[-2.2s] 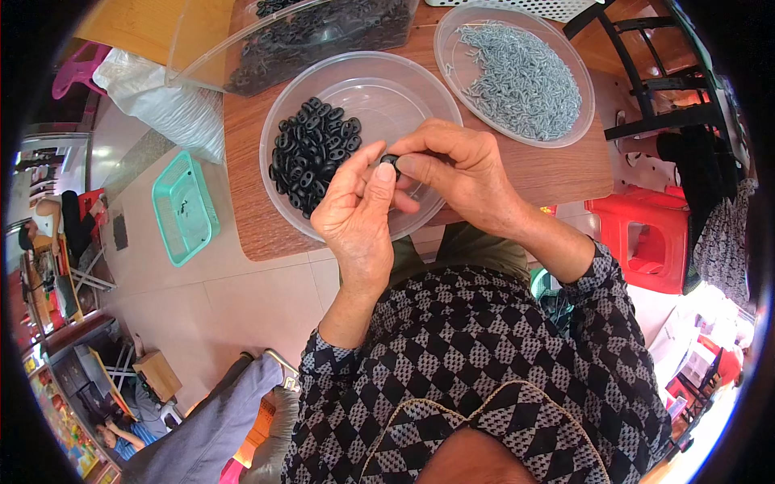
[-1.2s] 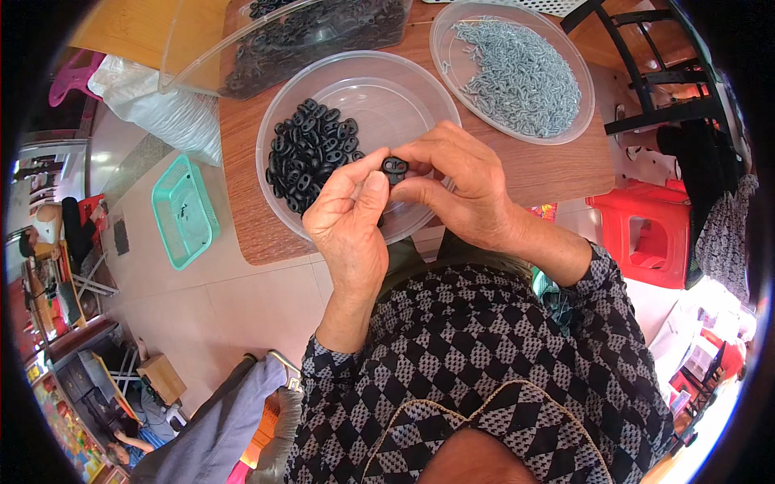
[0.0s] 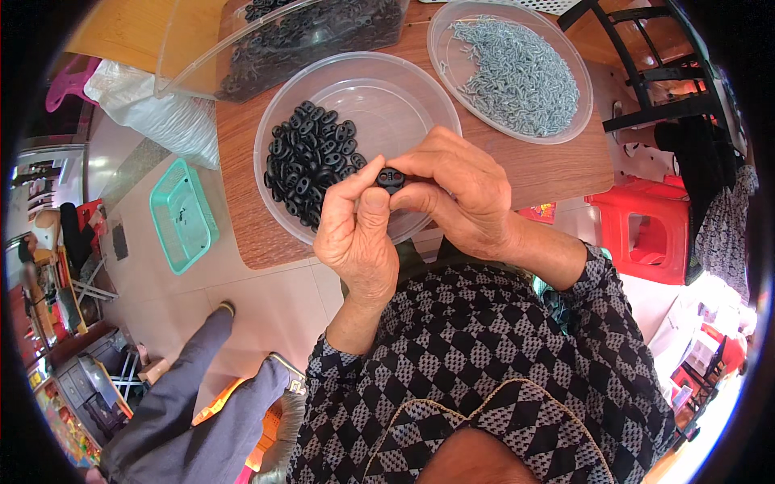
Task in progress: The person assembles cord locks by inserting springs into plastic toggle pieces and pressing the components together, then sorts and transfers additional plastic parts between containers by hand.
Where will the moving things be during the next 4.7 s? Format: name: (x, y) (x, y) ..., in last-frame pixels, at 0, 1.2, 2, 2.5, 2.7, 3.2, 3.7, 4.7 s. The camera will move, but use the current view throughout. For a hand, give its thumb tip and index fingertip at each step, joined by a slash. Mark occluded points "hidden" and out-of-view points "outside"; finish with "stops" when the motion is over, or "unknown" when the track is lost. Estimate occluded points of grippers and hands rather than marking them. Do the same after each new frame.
small black cord lock plunger: hidden (434, 163) hidden hidden hidden hidden hidden (380, 148)
left hand: (383, 194)/(372, 167) (341, 179)/(336, 162) (409, 168)/(412, 164) (401, 194)/(414, 180) (400, 189)/(406, 173) (395, 196)/(395, 186) (407, 188)/(402, 183) (391, 148)/(382, 141)
right hand: (398, 204)/(401, 170) outside outside (457, 72)/(450, 66) (466, 64)/(463, 59) (466, 66)/(461, 64) (450, 67)/(453, 63) (417, 161)/(422, 152)

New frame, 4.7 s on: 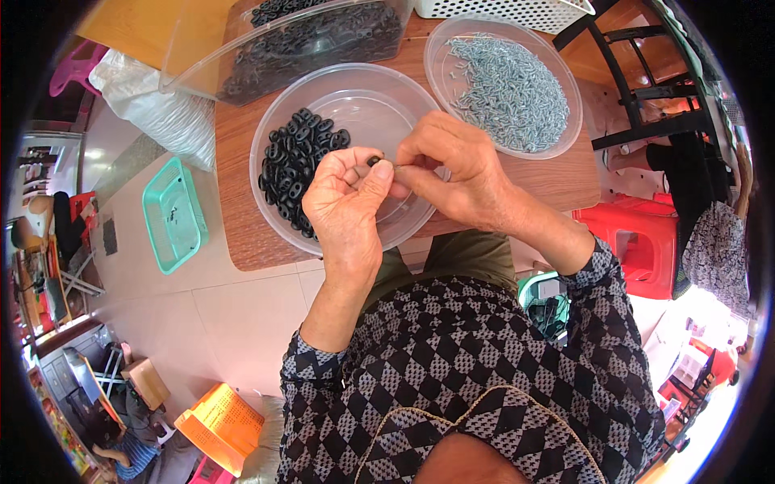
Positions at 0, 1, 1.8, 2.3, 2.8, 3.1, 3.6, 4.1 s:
small black cord lock plunger: (374, 161) (384, 182) (376, 184) (373, 184) (375, 187) (376, 190) (374, 188) (378, 205)
small metal spring: (396, 167) (390, 177) (383, 178) (381, 179) (384, 184) hidden hidden hidden
left hand: (384, 161)/(376, 154) (376, 181)/(374, 168) (371, 186)/(373, 179) (369, 188)/(372, 180) (373, 191)/(375, 184) (375, 195)/(374, 187) (372, 192)/(371, 185) (376, 211)/(378, 203)
right hand: (408, 174)/(412, 166) (403, 182)/(400, 179) (400, 190)/(393, 183) (397, 190)/(390, 183) (397, 193)/(392, 188) (390, 196)/(394, 192) (393, 194)/(395, 189) (392, 210)/(394, 205)

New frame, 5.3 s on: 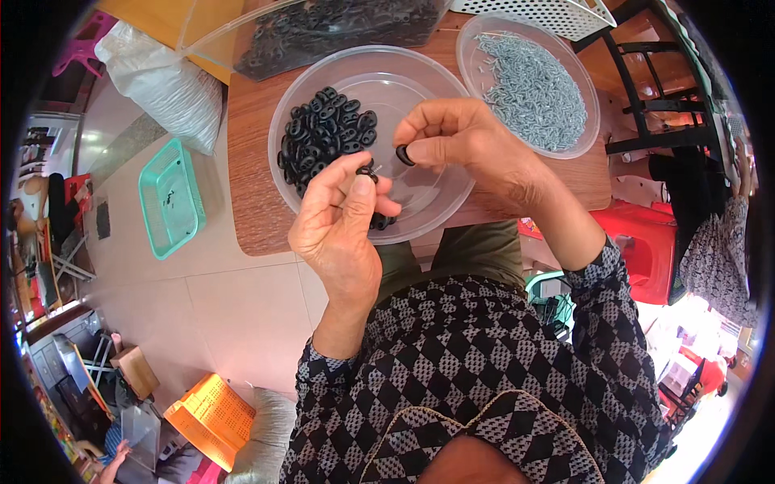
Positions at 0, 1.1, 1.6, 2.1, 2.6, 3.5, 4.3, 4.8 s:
small black cord lock plunger: (367, 173) (399, 177) (396, 174) (400, 176) (401, 177) (410, 180) stops
black oval cord lock housing: (404, 154) (407, 158) (398, 164) (402, 165) (403, 166) (410, 168) stops
left hand: (360, 178)/(352, 160) (395, 178)/(385, 156) (395, 180)/(380, 156) (394, 176)/(383, 152) (396, 177)/(389, 152) (398, 178)/(391, 153) (406, 182)/(401, 149) (409, 189)/(399, 158)
right hand: (411, 156)/(402, 150) (419, 152)/(407, 151) (414, 163)/(401, 158) (416, 174)/(408, 161) (416, 185)/(415, 163) (419, 195)/(425, 162) (423, 194)/(428, 160) (420, 193)/(425, 154)

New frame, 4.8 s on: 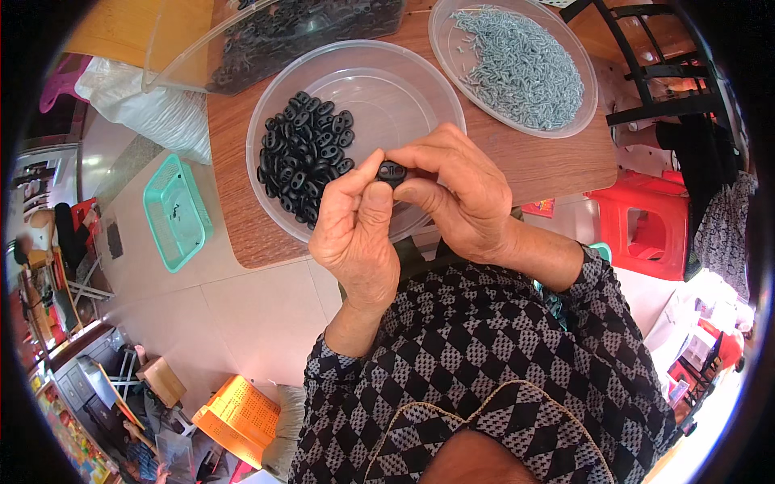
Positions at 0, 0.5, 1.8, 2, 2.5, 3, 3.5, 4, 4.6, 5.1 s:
small black cord lock plunger: hidden hidden hidden hidden (435, 139) (435, 139) hidden hidden (387, 143) (392, 157)
left hand: (385, 191)/(373, 160) (389, 191)/(371, 159) (384, 200)/(367, 173) (384, 191)/(372, 164) (308, 195)/(296, 174) (367, 196)/(371, 197) (432, 144)/(435, 133) (424, 154)/(430, 141) (388, 144)/(390, 141) (384, 151)/(384, 135)
right hand: (398, 193)/(397, 153) (397, 194)/(401, 157) (397, 196)/(399, 162) (406, 193)/(408, 164) outside outside (504, 26)/(499, 19) (465, 70)/(477, 66) (458, 100)/(461, 95) (418, 143)/(406, 135)

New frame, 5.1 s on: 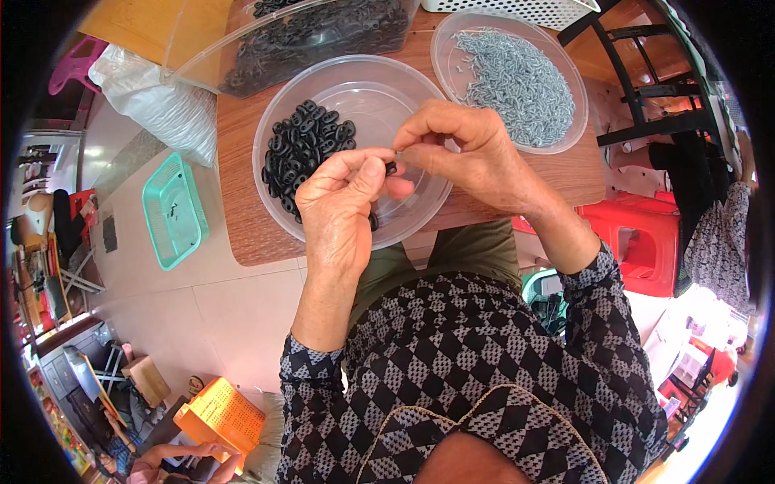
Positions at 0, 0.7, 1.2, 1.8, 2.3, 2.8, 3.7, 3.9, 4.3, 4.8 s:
small black cord lock plunger: (390, 168) (390, 174) (393, 177) (385, 176) (363, 182) (301, 185) (334, 175) (345, 171) (352, 168) (362, 171)
small metal spring: (397, 154) (397, 168) (398, 170) hidden hidden (307, 177) (339, 167) (350, 163) (354, 160) (365, 164)
left hand: (383, 162)/(384, 148) (388, 179)/(382, 159) (390, 185)/(384, 166) (386, 181)/(371, 162) (362, 187)/(355, 171) (300, 185)/(292, 173) (333, 176)/(328, 167) (344, 172)/(341, 163) (348, 169)/(347, 160) (355, 175)/(355, 164)
right hand: (415, 156)/(404, 149) (413, 172)/(405, 153) (411, 182)/(403, 163) (402, 177)/(405, 174) (394, 182)/(394, 175) (371, 182)/(376, 167) (384, 172)/(382, 154) (383, 174)/(383, 160) (387, 163)/(381, 154) (394, 171)/(382, 158)

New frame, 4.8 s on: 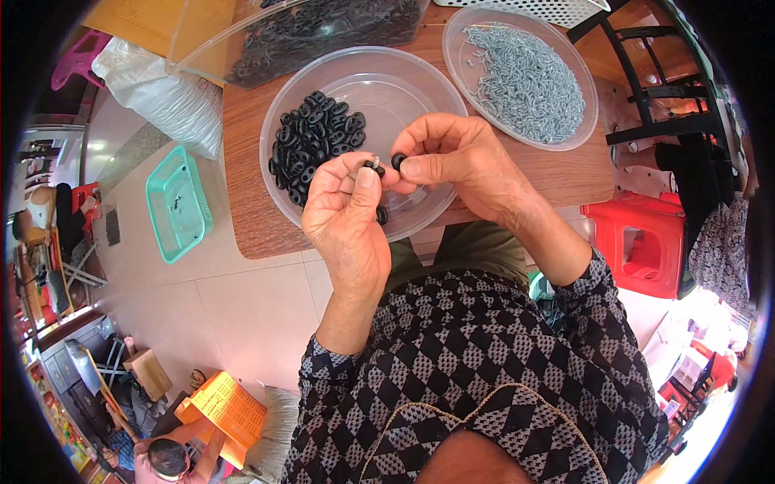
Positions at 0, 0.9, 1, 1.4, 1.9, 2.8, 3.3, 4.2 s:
small black cord lock plunger: (374, 168) (374, 169) (366, 168) (376, 169) (384, 170) (386, 170) (386, 170) (391, 176)
black oval cord lock housing: (398, 161) (397, 153) (396, 154) (396, 160) (399, 145) (392, 154) (387, 160) (389, 164)
left hand: (367, 172)/(367, 161) (364, 167)/(371, 163) (357, 165)/(366, 160) (364, 168)/(366, 163) (382, 175)/(370, 155) (386, 177)/(370, 157) (383, 177)/(368, 155) (383, 171)/(377, 152)
right hand: (406, 169)/(394, 155) (401, 165)/(392, 146) (403, 164)/(399, 145) (409, 166)/(405, 156) (412, 135)/(406, 137) (407, 152)/(401, 148) (404, 159)/(398, 155) (404, 193)/(398, 160)

